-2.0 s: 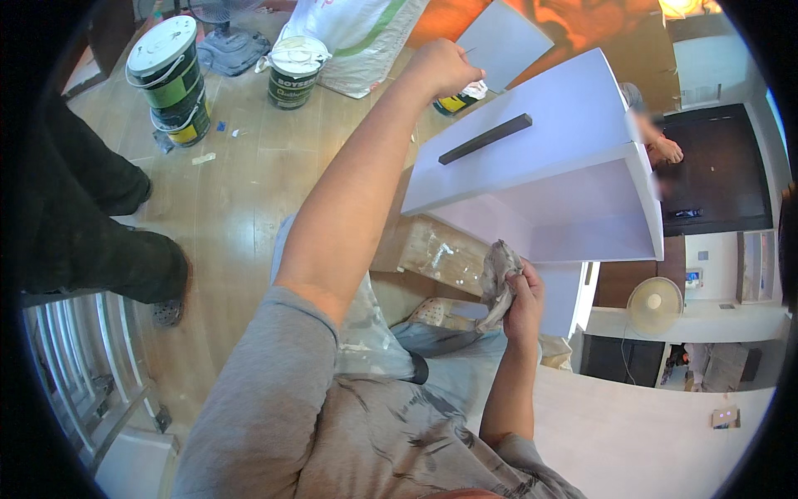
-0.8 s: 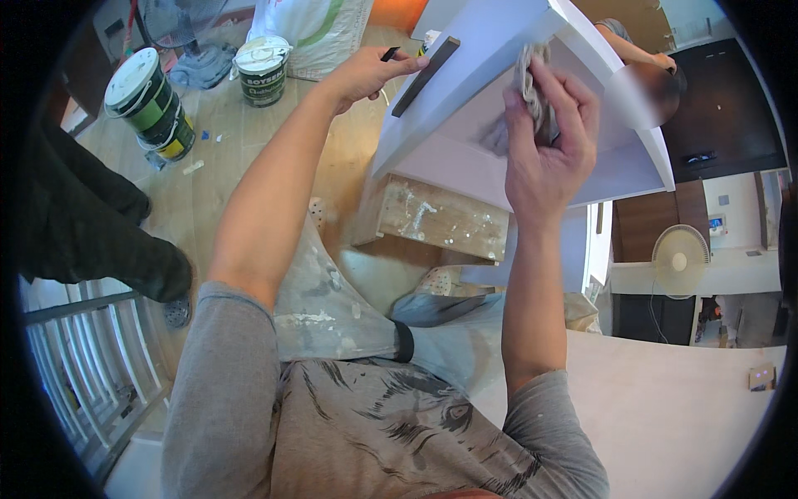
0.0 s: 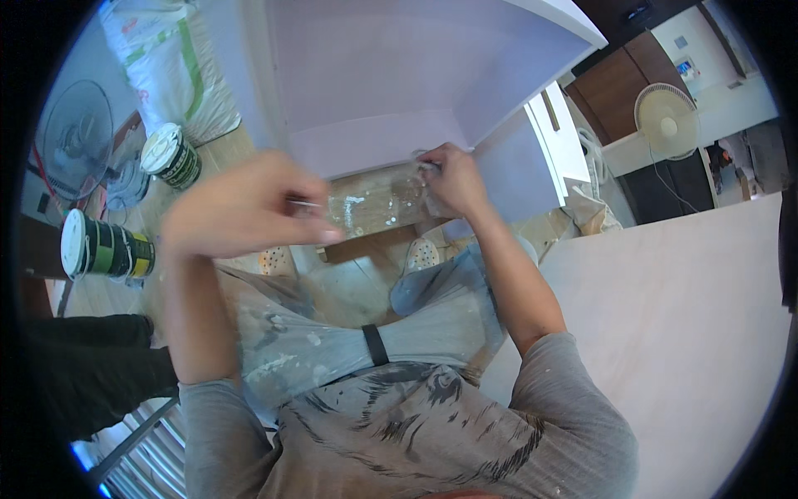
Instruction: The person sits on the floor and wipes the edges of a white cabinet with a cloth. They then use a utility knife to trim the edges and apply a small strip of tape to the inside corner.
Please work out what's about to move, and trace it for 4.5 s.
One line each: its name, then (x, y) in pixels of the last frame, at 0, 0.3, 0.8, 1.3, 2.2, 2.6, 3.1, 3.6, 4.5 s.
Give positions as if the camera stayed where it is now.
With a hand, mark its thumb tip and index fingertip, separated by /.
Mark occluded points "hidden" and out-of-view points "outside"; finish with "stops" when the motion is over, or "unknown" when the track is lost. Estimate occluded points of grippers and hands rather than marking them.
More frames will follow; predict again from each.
small black utility knife blade: (303, 203) (369, 179) (362, 204) hidden hidden hidden (367, 244) hidden hidden
left hand: (333, 236)/(286, 222) (373, 191)/(363, 187) (356, 215)/(354, 197) (368, 233)/(360, 215) (379, 268)/(371, 254) (377, 261)/(373, 252) (336, 289)/(336, 286) (357, 263)/(354, 246) (360, 275)/(362, 265)
right hand: (424, 168)/(422, 158) (428, 173)/(436, 169) (418, 144)/(431, 118) (415, 165)/(422, 146) (363, 180)/(368, 147) (387, 133)/(405, 116) (391, 163)/(392, 167) (453, 170)/(457, 175) (454, 185)/(444, 172)

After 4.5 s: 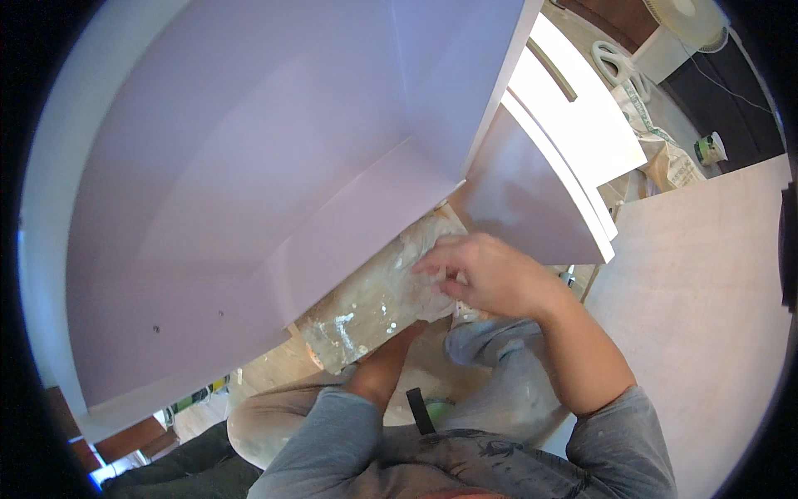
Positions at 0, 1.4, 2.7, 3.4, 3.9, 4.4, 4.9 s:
small black utility knife blade: hidden (342, 364) (346, 185) (374, 145) (344, 173) (352, 198) (315, 212)
left hand: (418, 325)/(418, 312) (348, 349)/(349, 333) (320, 261)/(273, 256) (323, 263)/(289, 245) (347, 251)/(314, 235) (324, 257)/(314, 241) (319, 252)/(307, 235)
right hand: (442, 284)/(424, 270) (383, 237)/(386, 230) (330, 196)/(327, 214) (345, 159)/(331, 180) (351, 168)/(335, 169) (361, 202)/(360, 194) (325, 214)/(318, 210)

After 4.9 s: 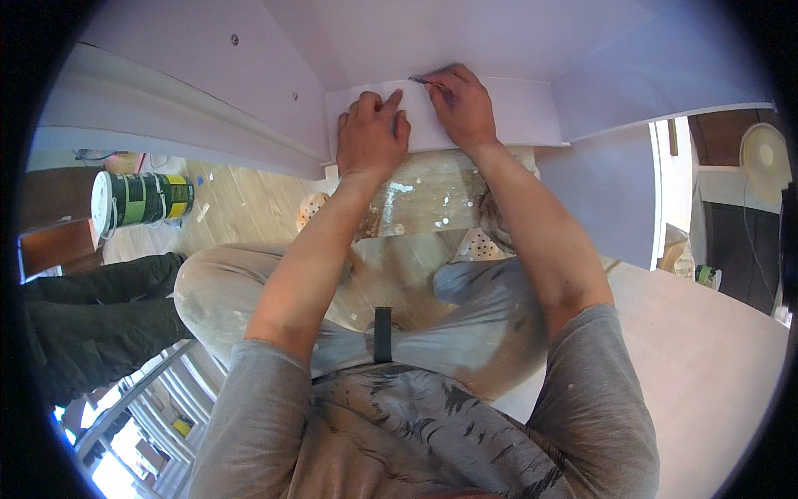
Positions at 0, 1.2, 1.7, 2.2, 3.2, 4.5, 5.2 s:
small black utility knife blade: (423, 80) (415, 79) (415, 80) (417, 89) (380, 84) (376, 83) (391, 112)
left hand: (402, 117)/(397, 95) (403, 115)/(401, 93) (405, 115)/(401, 93) (405, 111)/(387, 93) (393, 121)/(386, 120) (401, 132)/(392, 127) (380, 128)/(372, 125)
right hand: (432, 88)/(427, 80) (426, 85)/(422, 80) (428, 84)/(423, 78) (429, 89)/(426, 83) (391, 91)/(385, 83) (390, 89)/(385, 82) (392, 115)/(393, 106)

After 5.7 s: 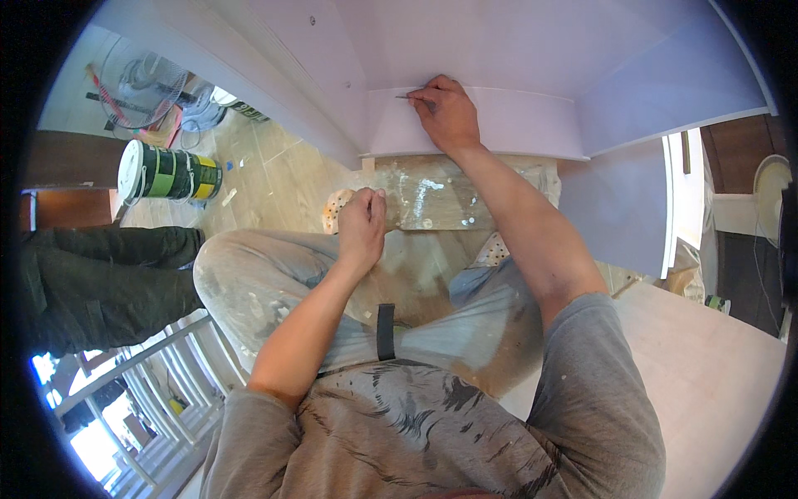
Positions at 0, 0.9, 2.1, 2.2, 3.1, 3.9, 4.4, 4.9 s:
small black utility knife blade: (408, 97) (394, 127) (512, 176) (519, 174) (545, 143) (553, 128) (502, 95) (491, 91)
left hand: (381, 193)/(376, 209) (372, 204)/(362, 229) (433, 195)/(434, 181) (402, 167)/(402, 159) (437, 164)/(434, 136) (472, 123)/(481, 104) stops
right hand: (417, 101)/(413, 98) (403, 129)/(397, 124) (531, 187)/(527, 177) (540, 186)/(535, 173) (561, 156)/(558, 146) (537, 136)/(539, 125) (506, 99)/(501, 94) (494, 94)/(491, 89)

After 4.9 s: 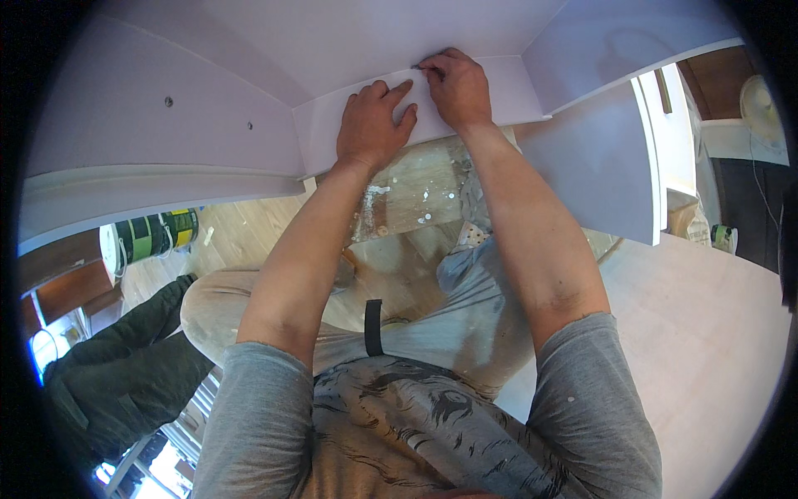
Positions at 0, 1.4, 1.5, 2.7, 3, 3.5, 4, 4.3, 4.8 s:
small black utility knife blade: (423, 67) (416, 88) (415, 89) (493, 43) (563, 66) (614, 58) (593, 59) (573, 64) (511, 75)
left hand: (413, 109)/(409, 83) (406, 98)/(394, 85) (405, 100)/(395, 89) (419, 79)/(414, 76) (415, 206)/(407, 201) (398, 229)/(387, 235) (504, 121)/(493, 80) (473, 121)/(456, 79) (379, 170)/(338, 151)
right hand: (426, 70)/(422, 65) (419, 86)/(417, 82) (418, 88)/(416, 85) (500, 53)/(496, 42) (573, 77)/(567, 64) (618, 73)/(617, 64) (604, 74)/(599, 67) (588, 79)/(583, 70) (525, 85)/(518, 71)

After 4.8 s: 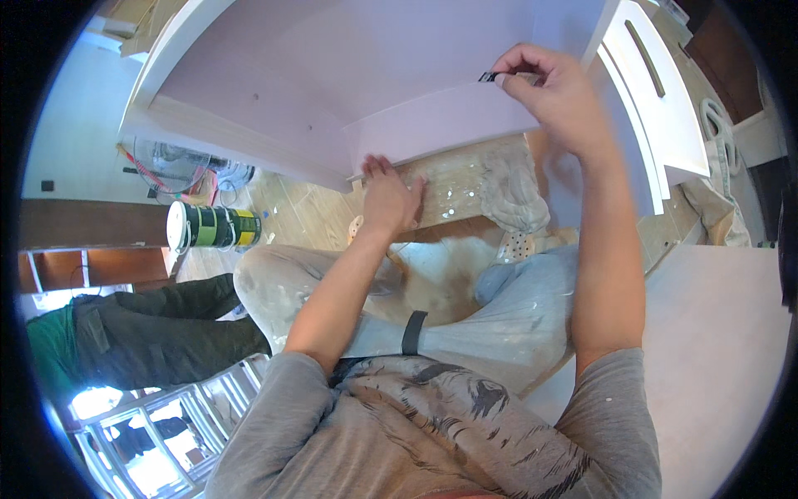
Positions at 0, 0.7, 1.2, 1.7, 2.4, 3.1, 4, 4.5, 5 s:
small black utility knife blade: (490, 77) (370, 133) (360, 141) (359, 143) (360, 143) (369, 139) (374, 175) (382, 144) (372, 138)
left hand: (416, 178)/(384, 164) (391, 213)/(380, 183) (389, 221)/(383, 195) (389, 223)/(384, 197) unknown
right hand: (500, 82)/(497, 74) (375, 134)/(367, 132) (367, 136)/(360, 138) (369, 137)/(360, 140) (370, 138)/(361, 141) (371, 137)/(363, 138) (382, 173)/(376, 174) (385, 148)/(379, 145) (376, 140)/(370, 137)

